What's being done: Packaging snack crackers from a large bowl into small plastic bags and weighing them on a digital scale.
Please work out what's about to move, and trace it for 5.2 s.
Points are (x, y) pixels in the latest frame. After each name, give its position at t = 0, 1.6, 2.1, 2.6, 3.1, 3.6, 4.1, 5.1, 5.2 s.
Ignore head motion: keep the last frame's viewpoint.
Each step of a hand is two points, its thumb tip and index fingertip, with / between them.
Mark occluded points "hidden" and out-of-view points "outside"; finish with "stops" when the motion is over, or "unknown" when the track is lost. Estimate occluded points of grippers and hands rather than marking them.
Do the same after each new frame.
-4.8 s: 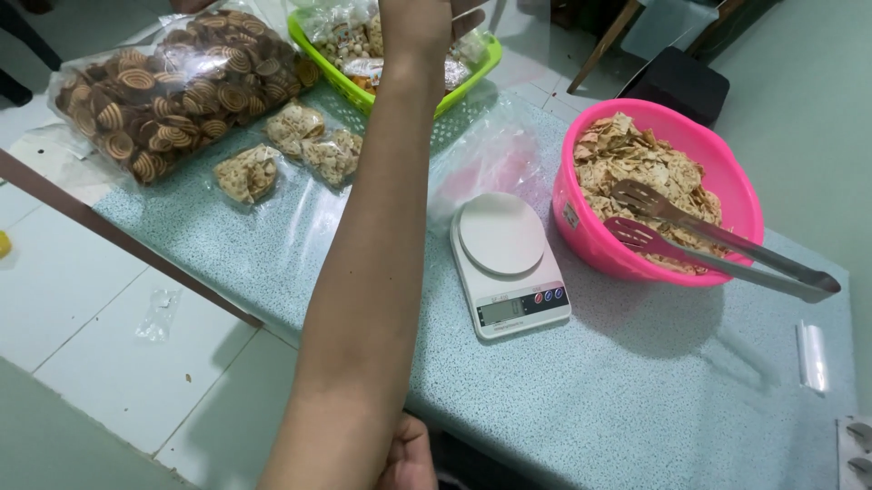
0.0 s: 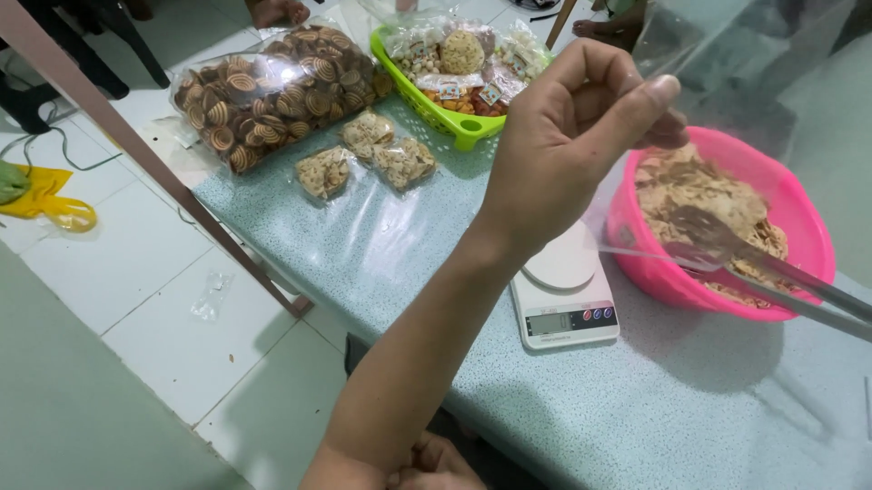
small clear plastic bag: (708, 136) (714, 145) (742, 159) (706, 173) (536, 247) (539, 275) (537, 318) stops
left hand: (675, 98)/(644, 110) (682, 117)/(650, 125) (726, 148)/(690, 154) (664, 155)/(644, 164) (492, 242)/(483, 243) (490, 292)/(451, 277) (571, 359)/(550, 343) (520, 340)/(515, 330) (516, 336)/(510, 330)

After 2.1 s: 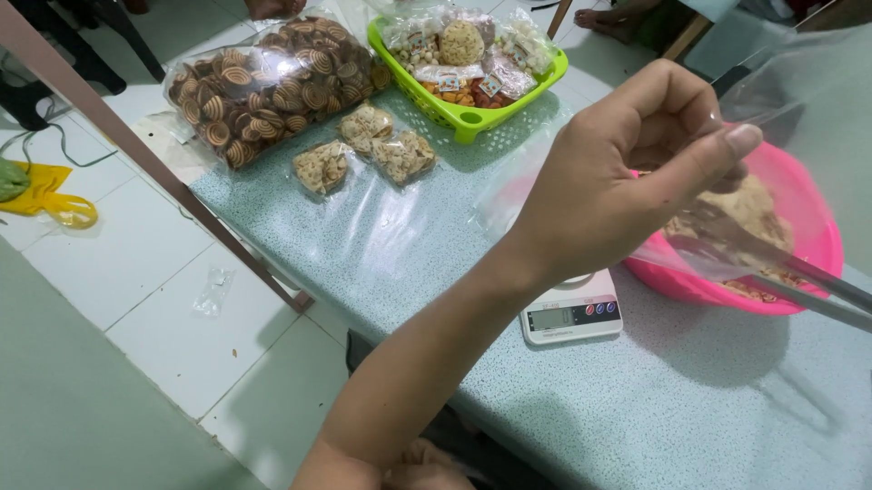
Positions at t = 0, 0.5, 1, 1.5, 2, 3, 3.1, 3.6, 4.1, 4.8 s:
small clear plastic bag: (763, 157) (723, 171) (542, 246) (545, 273) (543, 317) (541, 320) (540, 319) (557, 297) (542, 339) (550, 316)
left hand: (747, 145)/(707, 151) (679, 152)/(657, 161) (498, 241)/(489, 241) (496, 292)/(455, 276) (577, 359)/(556, 343) (525, 340)/(520, 330) (522, 335)/(516, 330) (540, 338)/(543, 329) (525, 340)/(523, 350) (537, 331)/(541, 329)

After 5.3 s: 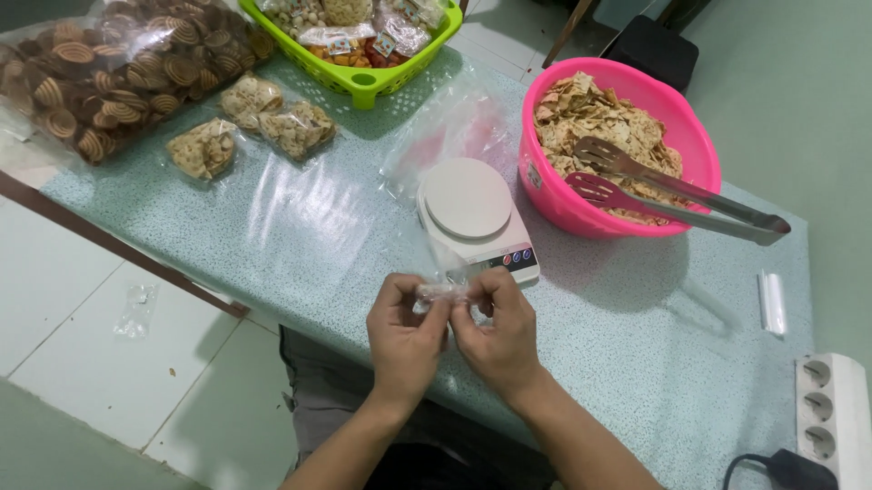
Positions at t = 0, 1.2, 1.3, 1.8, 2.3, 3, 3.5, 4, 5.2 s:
small clear plastic bag: (441, 283) (443, 295) (443, 293) (447, 297) (457, 294) (461, 296) (473, 334) (428, 277) (420, 276)
metal slotted tongs: (679, 197) (679, 197) (679, 197) (679, 197) (679, 197) (679, 197) (679, 197) (679, 197) (722, 152)
left hand: (449, 295)/(429, 304) (452, 308)/(423, 327) (450, 305)/(421, 323) (437, 300)/(420, 305) (450, 301)/(444, 296) (432, 305)/(420, 303) (471, 374)/(482, 287) (464, 327)/(438, 248) (455, 317)/(427, 246)
right hand: (463, 299)/(468, 299) (457, 316)/(467, 297) (458, 310)/(470, 297) (465, 289)/(487, 290) (464, 302)/(470, 288) (487, 285)/(503, 287) (483, 311)/(505, 318) (674, 266)/(684, 271) (706, 166)/(755, 120)

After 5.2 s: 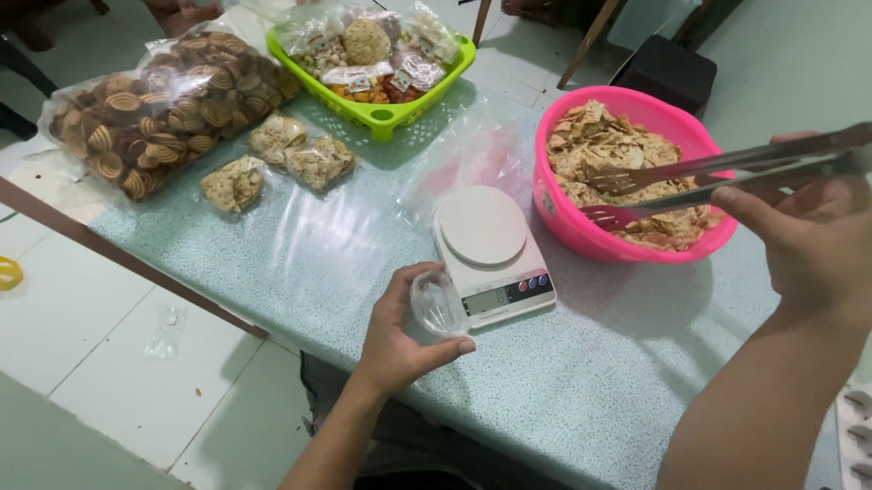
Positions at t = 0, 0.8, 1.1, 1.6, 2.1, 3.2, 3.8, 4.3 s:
small clear plastic bag: (436, 304) (440, 307) (442, 306) (443, 306) (442, 306) (576, 146) (526, 167) (542, 162)
metal slotted tongs: (736, 177) (843, 163) (827, 171) (821, 178) (803, 168) (841, 141) (717, 150) (752, 156)
round tan cracker: hidden hidden hidden hidden hidden (662, 131) (529, 161) (545, 156)
left hand: (470, 344)/(442, 273) (474, 344)/(445, 271) (474, 343)/(447, 270) (475, 343)/(449, 272) (474, 343)/(447, 272) (603, 180)/(574, 117) (575, 188)/(526, 134) (566, 198)/(532, 112)
right hand: (720, 191)/(769, 145) outside (870, 159)/outside (867, 162)/outside (840, 150)/(868, 158) outside (741, 147)/(790, 132) (791, 157)/(860, 135)

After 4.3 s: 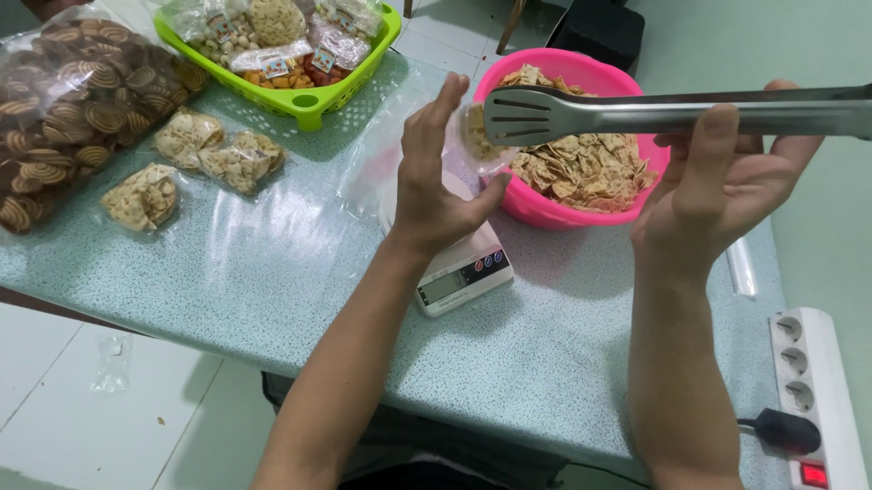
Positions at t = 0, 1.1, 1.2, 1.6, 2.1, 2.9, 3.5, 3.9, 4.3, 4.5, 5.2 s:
small clear plastic bag: (477, 139) (489, 143) (488, 143) (487, 137) (467, 134) (422, 115) stops
metal slotted tongs: (681, 114) (669, 119) (655, 117) (639, 112) (683, 102) (681, 108) (727, 125) (715, 120) (723, 121) (712, 125) (719, 117)
round tan cracker: (480, 132) (470, 152) (466, 153) (463, 146) (452, 144) (414, 136) stops
left hand: (508, 173)/(458, 85) (460, 168)/(402, 68) (386, 111)/(399, 68) (455, 123)/(474, 116) (444, 118)/(454, 118) (405, 107)/(405, 107) (412, 112)/(409, 110) stops
right hand: (718, 112)/(779, 82) (677, 113)/(719, 93) (693, 104)/(716, 90) (680, 103)/(696, 94) (726, 89)/(732, 73) (684, 98)/(729, 109) (736, 103)/(774, 116) (742, 103)/(765, 107) (747, 100)/(761, 103) (726, 98)/(726, 111) (752, 98)/(747, 111)

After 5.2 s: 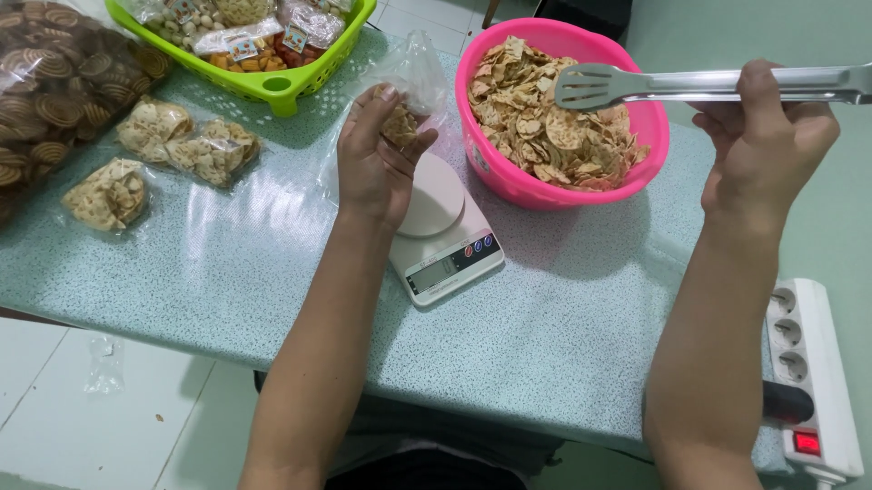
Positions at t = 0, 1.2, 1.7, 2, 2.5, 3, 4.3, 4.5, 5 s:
small clear plastic bag: (405, 101) (415, 108) (420, 114) (421, 116) (439, 126) (449, 146) (453, 123) (452, 126) (443, 117)
metal slotted tongs: (715, 86) (725, 91) (705, 111) (716, 99) (671, 89) (666, 92) (659, 95) (654, 98) (661, 94)
round tan cracker: (398, 125) (408, 131) (413, 134) (415, 137) (433, 140) (439, 169) (436, 136) stops
round tan cracker: hidden hidden hidden hidden (479, 92) (471, 85) (462, 110) (459, 113) (466, 93)
left hand: (394, 95)/(388, 91) (406, 99)/(396, 98) (415, 102)/(402, 100) (415, 103)/(403, 100) (437, 109)/(423, 104) (454, 130)/(450, 127) (463, 166)/(452, 84) (476, 162)/(453, 89) (474, 147)/(428, 108)
right hand: (751, 64)/(745, 79) (776, 70)/(758, 96) (729, 89)/(728, 108) (758, 75)/(750, 94) (725, 71)/(711, 67) (718, 73)/(700, 70) (699, 77)/(688, 70) (696, 78)/(684, 73) (703, 76)/(691, 72)

